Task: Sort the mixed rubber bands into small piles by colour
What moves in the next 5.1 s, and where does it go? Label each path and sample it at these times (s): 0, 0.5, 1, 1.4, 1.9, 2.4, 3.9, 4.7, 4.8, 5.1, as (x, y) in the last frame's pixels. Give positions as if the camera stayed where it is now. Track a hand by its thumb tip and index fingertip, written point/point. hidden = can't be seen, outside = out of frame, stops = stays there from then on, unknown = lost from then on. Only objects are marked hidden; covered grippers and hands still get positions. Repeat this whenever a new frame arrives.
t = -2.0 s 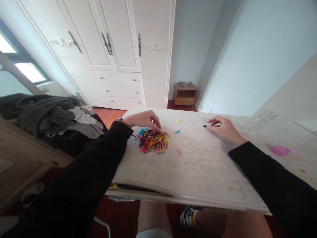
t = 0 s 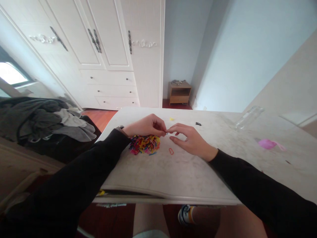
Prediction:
blue rubber band: (167, 132) (168, 134) (193, 121) (199, 122) (198, 123) (197, 124) (169, 131) stops
left hand: (167, 136)/(165, 136) (167, 137)/(165, 137) (166, 137)/(165, 136) (167, 135)/(165, 135) (168, 134)/(166, 134) (166, 132)/(164, 132) (166, 130)/(165, 131) (163, 126)/(161, 128) stops
right hand: (170, 139)/(164, 135) (171, 141)/(166, 140) (194, 123)/(194, 125) (199, 122)/(200, 122) (182, 130)/(184, 132) (199, 125)/(201, 124) (169, 132)/(169, 133) (204, 137)/(204, 139) (203, 139)/(203, 140) (203, 140)/(202, 140)

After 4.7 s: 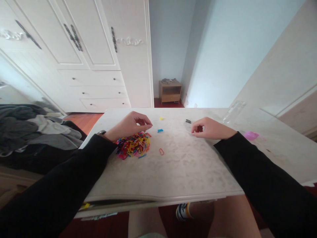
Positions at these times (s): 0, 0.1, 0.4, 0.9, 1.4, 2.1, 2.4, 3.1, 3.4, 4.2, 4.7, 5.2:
red rubber band: hidden hidden hidden hidden hidden hidden hidden hidden (140, 130) (156, 138) (163, 150) (163, 150)
left hand: (152, 127)/(150, 128) (152, 127)/(150, 128) (151, 126)/(150, 128) (144, 129)/(147, 131) (139, 132)/(142, 133) (138, 132)/(140, 133) (139, 130)/(140, 132) (136, 129)/(141, 131) (136, 128)/(138, 130) (152, 137)/(153, 137) (160, 146)/(162, 148) (145, 132)/(149, 134)

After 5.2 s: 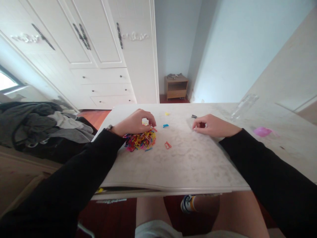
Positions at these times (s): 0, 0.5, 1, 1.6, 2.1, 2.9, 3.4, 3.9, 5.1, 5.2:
yellow rubber band: hidden hidden (156, 126) (157, 123) (159, 125) (161, 116) (164, 115) stops
orange rubber band: hidden hidden hidden hidden hidden hidden hidden hidden (155, 127) (162, 120)
left hand: (151, 126)/(155, 128) (153, 132)/(153, 134) (156, 125)/(155, 126) (154, 122)/(155, 122) (159, 124)/(159, 122) (155, 112)/(156, 113) (152, 115)/(153, 114) (145, 115)/(145, 116) (138, 119)/(138, 120) (136, 121)/(135, 121)
right hand: (196, 131)/(195, 132) (196, 131)/(195, 133) (196, 130)/(195, 133) (195, 123)/(194, 125) (188, 121)/(189, 123) (165, 117)/(163, 119) (167, 113)/(164, 110) (174, 115)/(168, 111) (159, 127)/(161, 129) (165, 124)/(166, 127)

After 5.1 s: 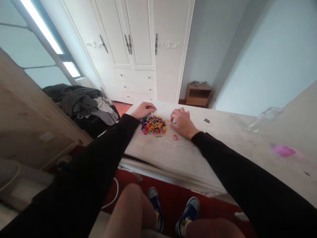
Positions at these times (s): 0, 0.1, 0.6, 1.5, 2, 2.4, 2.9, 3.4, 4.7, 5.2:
orange rubber band: (167, 121) (175, 116) (175, 138) stops
left hand: (155, 111)/(155, 112) (153, 112)/(153, 113) (152, 114)/(152, 115) (155, 112)/(154, 115) (158, 115)/(156, 114) (160, 108)/(157, 109) (166, 107)/(164, 108) (170, 110)/(168, 111) stops
right hand: (171, 122)/(172, 124) (177, 120)/(177, 122) (175, 137)/(179, 139) (172, 112)/(172, 115) (177, 111)/(177, 115) (181, 110)/(180, 114) (178, 113)/(175, 114) (171, 116)/(169, 112) (170, 117)/(169, 118) (166, 123)/(163, 124)

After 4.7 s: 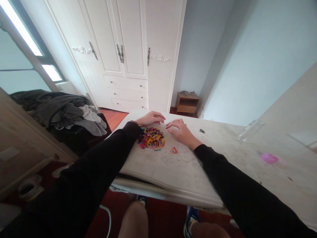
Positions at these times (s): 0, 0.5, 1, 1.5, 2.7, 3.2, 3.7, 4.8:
yellow rubber band: hidden hidden hidden hidden (167, 127) (175, 124) stops
left hand: (165, 121)/(165, 121) (165, 121)/(165, 121) (166, 125)/(166, 127) (167, 128)/(164, 129) stops
right hand: (168, 129)/(167, 130) (164, 135)/(162, 136) (169, 128)/(166, 130) (169, 128)/(166, 128) (168, 129)/(166, 127) (178, 123)/(176, 124) (174, 125)/(172, 123) (170, 130)/(165, 129)

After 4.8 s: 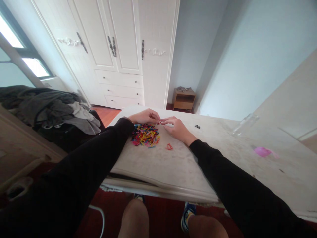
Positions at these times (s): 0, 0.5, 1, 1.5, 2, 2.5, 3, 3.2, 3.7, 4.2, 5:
black rubber band: (160, 122) (172, 120) (198, 122) (197, 124) stops
red rubber band: hidden hidden hidden hidden (161, 126) (165, 132) (168, 145) stops
right hand: (165, 126)/(160, 125) (173, 120)/(172, 123) (201, 121)/(197, 121) (186, 121)/(184, 121) (165, 134)/(161, 128) (169, 133)/(167, 135) (167, 143)/(166, 140) (160, 147)/(156, 140) (157, 151)/(150, 139) (156, 147)/(150, 139) (157, 147)/(153, 145)

